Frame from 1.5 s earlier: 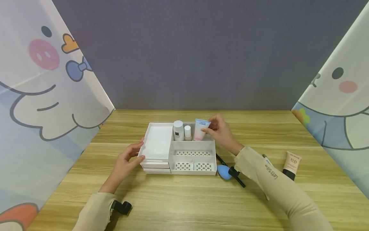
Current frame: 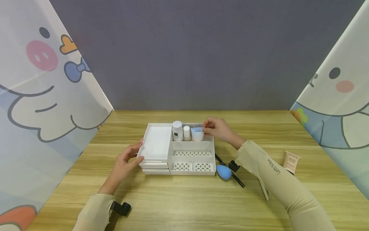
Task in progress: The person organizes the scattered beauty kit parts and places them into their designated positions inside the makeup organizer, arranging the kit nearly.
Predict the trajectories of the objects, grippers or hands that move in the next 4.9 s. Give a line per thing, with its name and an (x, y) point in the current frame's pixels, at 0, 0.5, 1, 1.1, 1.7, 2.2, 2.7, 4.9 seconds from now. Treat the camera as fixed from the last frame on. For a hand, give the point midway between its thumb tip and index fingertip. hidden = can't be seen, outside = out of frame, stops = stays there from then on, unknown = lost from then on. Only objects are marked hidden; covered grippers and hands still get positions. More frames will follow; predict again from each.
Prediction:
right hand: (203, 131) (205, 127) (213, 122) (216, 121) (239, 117) (259, 119) (275, 129) unknown

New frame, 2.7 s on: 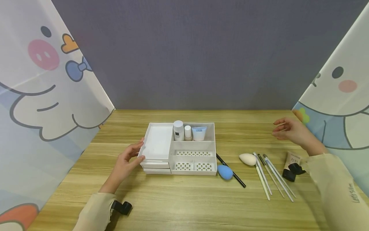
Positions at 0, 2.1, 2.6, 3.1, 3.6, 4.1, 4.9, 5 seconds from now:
beige BB cream tube with black cap: (292, 164) hidden hidden (290, 164) (288, 158) (286, 150) (276, 139) (274, 139)

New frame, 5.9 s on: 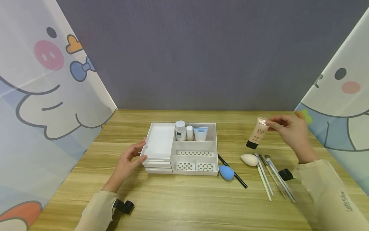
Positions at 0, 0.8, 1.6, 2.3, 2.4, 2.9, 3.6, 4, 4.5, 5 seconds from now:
beige BB cream tube with black cap: (258, 133) (242, 129) (228, 125) (215, 126) (214, 128) (212, 130) (212, 132) (211, 134) stops
right hand: (273, 121) (255, 117) (241, 115) (226, 119) (224, 119) (220, 121) (218, 124) (217, 126) (216, 128) (215, 130)

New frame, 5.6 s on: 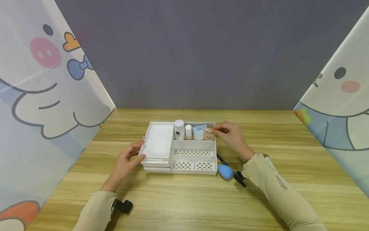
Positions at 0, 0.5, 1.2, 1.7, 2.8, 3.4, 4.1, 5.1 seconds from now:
black eyeliner pencil: (232, 170) (232, 170) (232, 170) (232, 170) (232, 170) (232, 170) (233, 169) (236, 163)
right hand: (213, 131) (214, 131) (223, 127) (232, 128) (238, 163) (236, 178) (239, 180) (242, 172)

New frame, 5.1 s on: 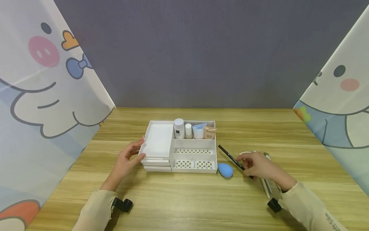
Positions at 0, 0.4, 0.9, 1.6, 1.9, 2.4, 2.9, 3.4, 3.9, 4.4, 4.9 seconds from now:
black eyeliner pencil: (236, 162) (237, 157) (233, 153) (217, 148) (212, 149) (201, 148) (195, 148) (193, 148) (192, 150) stops
right hand: (241, 170) (243, 166) (240, 160) (226, 154) (221, 153) (210, 152) (203, 151) stops

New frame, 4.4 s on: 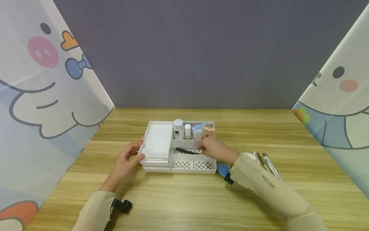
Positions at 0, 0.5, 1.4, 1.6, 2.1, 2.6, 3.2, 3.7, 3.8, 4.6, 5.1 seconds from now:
blue makeup sponge: (223, 170) (223, 170) (223, 170) (223, 170) (223, 170) (223, 170) (225, 171) (225, 171) (225, 171) (228, 156) (222, 152)
right hand: (201, 152) (199, 152) (213, 145) (219, 144) (228, 147) (229, 163) (227, 175) (228, 175) (228, 174) (231, 159) (226, 155)

